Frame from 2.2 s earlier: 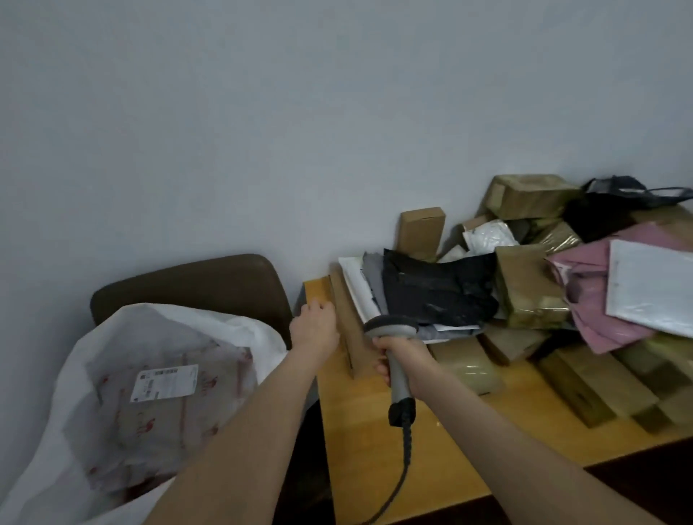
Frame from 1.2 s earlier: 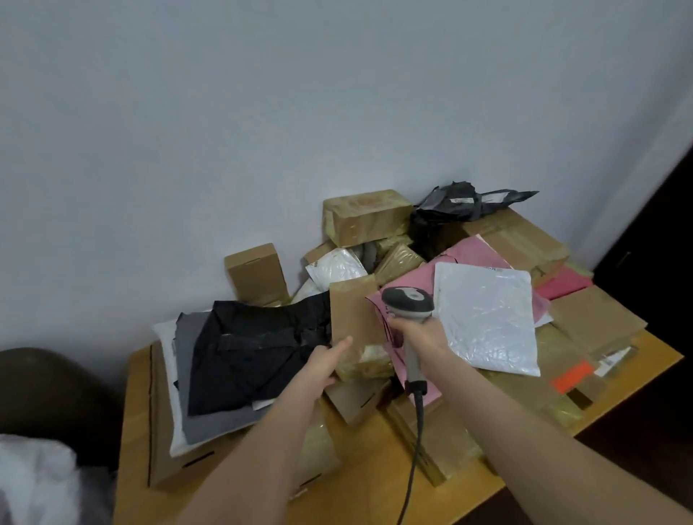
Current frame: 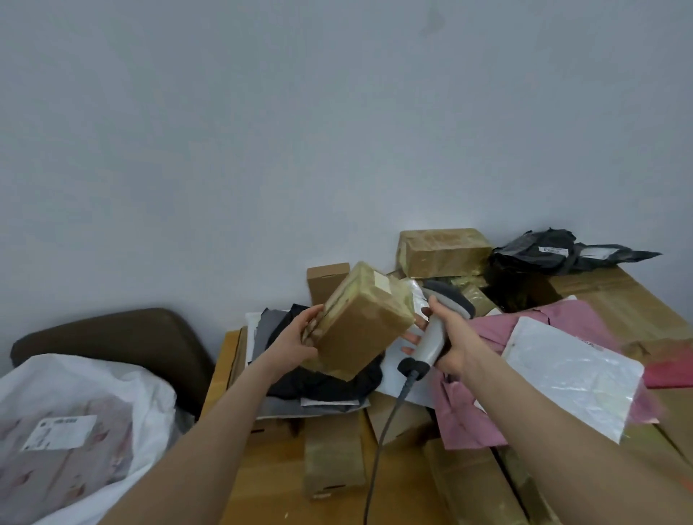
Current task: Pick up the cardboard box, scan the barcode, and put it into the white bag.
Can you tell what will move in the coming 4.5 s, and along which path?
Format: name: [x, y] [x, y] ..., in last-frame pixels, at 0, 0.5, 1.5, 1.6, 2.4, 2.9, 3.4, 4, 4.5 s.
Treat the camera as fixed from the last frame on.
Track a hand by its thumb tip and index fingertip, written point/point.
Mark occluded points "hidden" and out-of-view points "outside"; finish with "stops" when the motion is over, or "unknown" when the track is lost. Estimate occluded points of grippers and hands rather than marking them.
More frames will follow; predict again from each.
handheld barcode scanner: [436, 325] [378, 329] [379, 333] [373, 341] [355, 369] [338, 363] [257, 353] [121, 394] [130, 403]
taped cardboard box with label: [360, 319] [326, 321] [325, 326] [327, 326] [322, 349] [310, 345] [232, 350] [42, 419] [110, 432]
left hand: [321, 352]/[329, 306] [300, 283]/[302, 307] [311, 343]/[304, 324] [312, 349]/[300, 326] [309, 372]/[296, 345] [294, 366]/[284, 341] [217, 374]/[205, 354] [30, 432]/[7, 424] [92, 438]/[90, 409]
right hand: [423, 298]/[417, 312] [355, 301]/[351, 319] [358, 334]/[361, 335] [353, 335]/[351, 345] [335, 373]/[333, 380] [318, 367]/[316, 374] [236, 348]/[240, 353] [100, 393]/[105, 398] [118, 402]/[117, 406]

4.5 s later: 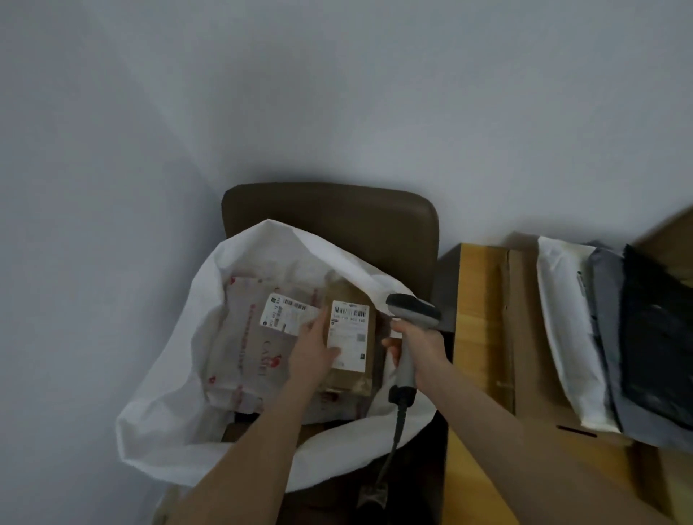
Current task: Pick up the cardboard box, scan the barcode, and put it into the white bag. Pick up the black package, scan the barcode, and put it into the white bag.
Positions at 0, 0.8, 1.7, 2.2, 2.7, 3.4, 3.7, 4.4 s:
handheld barcode scanner: [409, 336] [514, 416] outside outside outside outside outside outside
black plastic package: [658, 341] [658, 341] [658, 341] [688, 334] outside outside outside outside
left hand: [334, 345]/[323, 306] [410, 353]/[402, 318] outside outside outside outside outside outside
right hand: [389, 326]/[391, 333] [484, 387]/[484, 405] outside outside outside outside outside outside

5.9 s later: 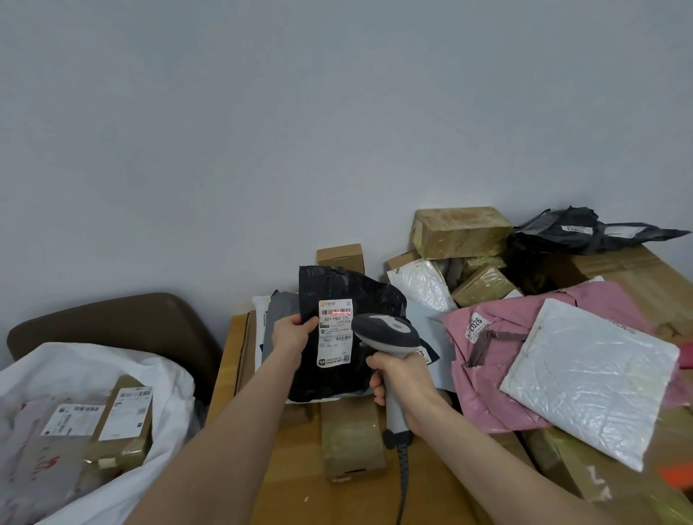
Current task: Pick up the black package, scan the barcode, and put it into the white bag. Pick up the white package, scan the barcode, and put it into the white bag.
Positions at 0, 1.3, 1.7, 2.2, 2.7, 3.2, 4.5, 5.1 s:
handheld barcode scanner: [391, 359] [354, 364] [332, 413] [235, 490] [74, 393] [61, 395] [361, 421] [398, 350]
black plastic package: [344, 333] [339, 336] [317, 339] [261, 368] [110, 383] [89, 453] [60, 439] [60, 439]
small white package: [340, 364] [340, 364] [340, 364] [340, 364] [340, 364] [340, 364] [340, 364] [343, 334]
left hand: [316, 319]/[315, 318] [303, 319]/[305, 318] [273, 336]/[276, 335] [193, 386]/[201, 380] [10, 381]/[17, 379] outside [296, 398]/[289, 369] [338, 345]/[335, 347]
right hand: [367, 367]/[369, 373] [329, 367]/[331, 374] [304, 410]/[303, 419] [204, 498]/[202, 511] [52, 397]/[48, 402] [46, 397]/[41, 403] [335, 409]/[339, 421] [380, 342]/[380, 350]

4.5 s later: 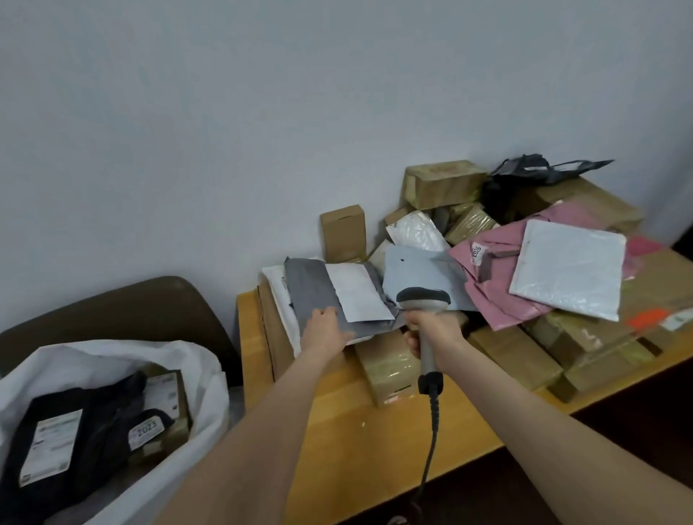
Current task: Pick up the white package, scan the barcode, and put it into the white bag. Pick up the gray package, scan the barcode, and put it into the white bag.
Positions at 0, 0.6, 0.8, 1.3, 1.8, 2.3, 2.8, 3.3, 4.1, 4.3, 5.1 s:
handheld barcode scanner: [426, 323] [426, 277] [443, 256] [441, 233] [459, 238] [449, 275] [451, 278] [428, 288] [173, 344] [177, 346] [337, 277]
small white package: [358, 292] [363, 292] [351, 252] [385, 269] [378, 254] [359, 240] [358, 242] [336, 259] [96, 425] [130, 415] [125, 406]
left hand: [352, 330]/[335, 311] [364, 291]/[360, 295] [345, 262]/[342, 260] [365, 232]/[373, 217] [374, 255]/[370, 255] [358, 254]/[353, 252] [356, 255]/[351, 253] [338, 276]/[329, 275] [50, 445]/[64, 444] [91, 428]/[96, 430] [309, 299]/[293, 284]
right hand: [401, 319]/[406, 328] [410, 274]/[411, 280] [428, 245]/[425, 257] [420, 249]/[415, 255] [439, 235]/[442, 238] [431, 283]/[434, 288] [432, 289]/[438, 291] [410, 294]/[408, 296] [155, 351]/[154, 354] [160, 351]/[160, 354] [323, 275]/[322, 282]

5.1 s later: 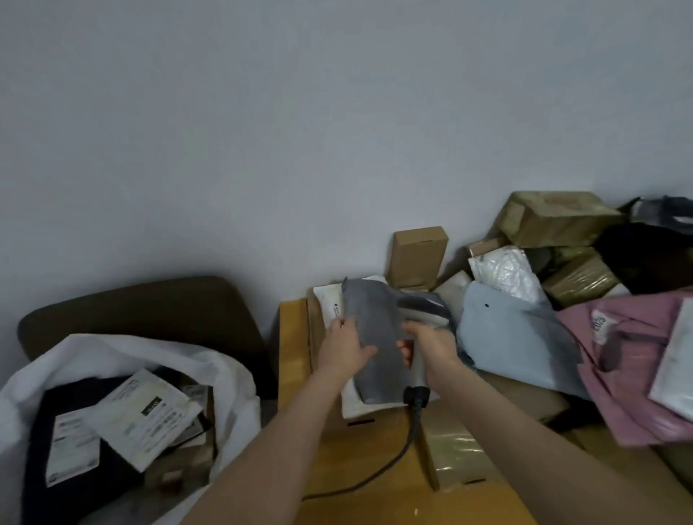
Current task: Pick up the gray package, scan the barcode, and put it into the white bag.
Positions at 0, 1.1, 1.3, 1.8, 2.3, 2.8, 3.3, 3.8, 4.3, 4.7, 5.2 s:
handheld barcode scanner: [420, 333] [600, 320] [554, 328] [555, 323] [533, 337] [479, 364] [494, 379] [501, 382] [508, 385] [474, 379] [236, 370]
gray plastic package: [381, 338] [559, 326] [534, 321] [522, 312] [495, 318] [428, 373] [436, 347] [434, 347] [431, 352] [402, 359] [122, 395]
left hand: [373, 345]/[355, 318] [487, 350]/[452, 339] [486, 336]/[447, 331] [451, 320]/[450, 317] [424, 319]/[418, 307] [380, 345]/[348, 340] [384, 328]/[373, 332] [385, 327]/[371, 328] [389, 331]/[373, 332] [359, 341]/[347, 343] [70, 384]/[66, 383]
right hand: [401, 327]/[400, 337] [573, 318]/[581, 322] [533, 325]/[538, 324] [534, 322]/[534, 328] [508, 339]/[510, 348] [459, 366]/[464, 372] [471, 380]/[473, 393] [477, 389]/[481, 400] [484, 394]/[488, 403] [450, 384]/[448, 388] [209, 378]/[212, 383]

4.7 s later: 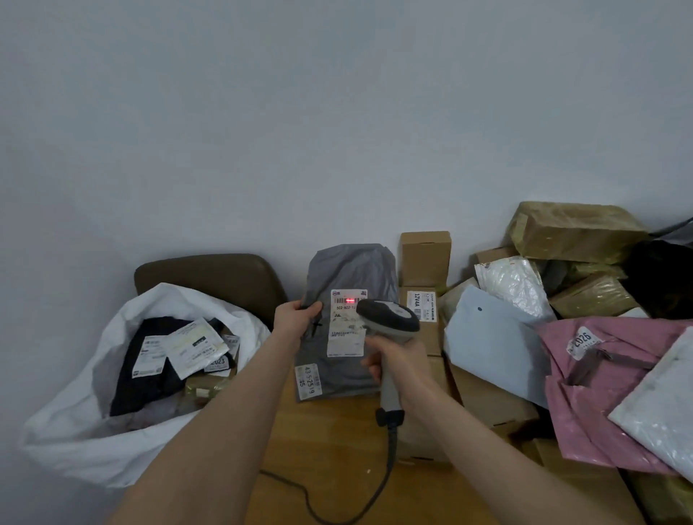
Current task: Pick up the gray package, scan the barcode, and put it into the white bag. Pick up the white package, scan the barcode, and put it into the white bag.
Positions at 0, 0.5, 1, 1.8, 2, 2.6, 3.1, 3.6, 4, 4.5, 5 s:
handheld barcode scanner: [389, 341] [225, 306] [192, 322] [351, 308] [383, 332] [377, 298] [410, 330] [410, 333] [374, 323] [382, 317] [363, 328]
gray plastic package: [345, 322] [174, 314] [161, 378] [152, 362] stops
large white padded package: [372, 299] [372, 299] [372, 299] [372, 299] [330, 300] [329, 277] [360, 331] [360, 302] [334, 298] [328, 293] [301, 303]
flat brown cardboard box: [319, 326] [319, 326] [319, 326] [319, 326] [319, 326] [286, 323] [283, 283] stops
left hand: [321, 305]/[317, 308] [137, 301]/[137, 302] [131, 357]/[127, 361] [322, 317]/[311, 321] [344, 325]/[327, 340] [341, 303]/[325, 282] [329, 356]/[315, 367] [330, 328]/[326, 330] [301, 304]/[296, 303] [302, 315]/[300, 315] [273, 305]/[274, 302]
right hand: [365, 340]/[366, 345] [207, 308]/[208, 311] [181, 325]/[179, 329] [337, 305]/[341, 309] [364, 326]/[380, 331] [360, 301]/[361, 304] [391, 328]/[400, 331] [394, 334]/[399, 335] [356, 326]/[368, 321] [366, 321]/[367, 323] [348, 336]/[343, 343]

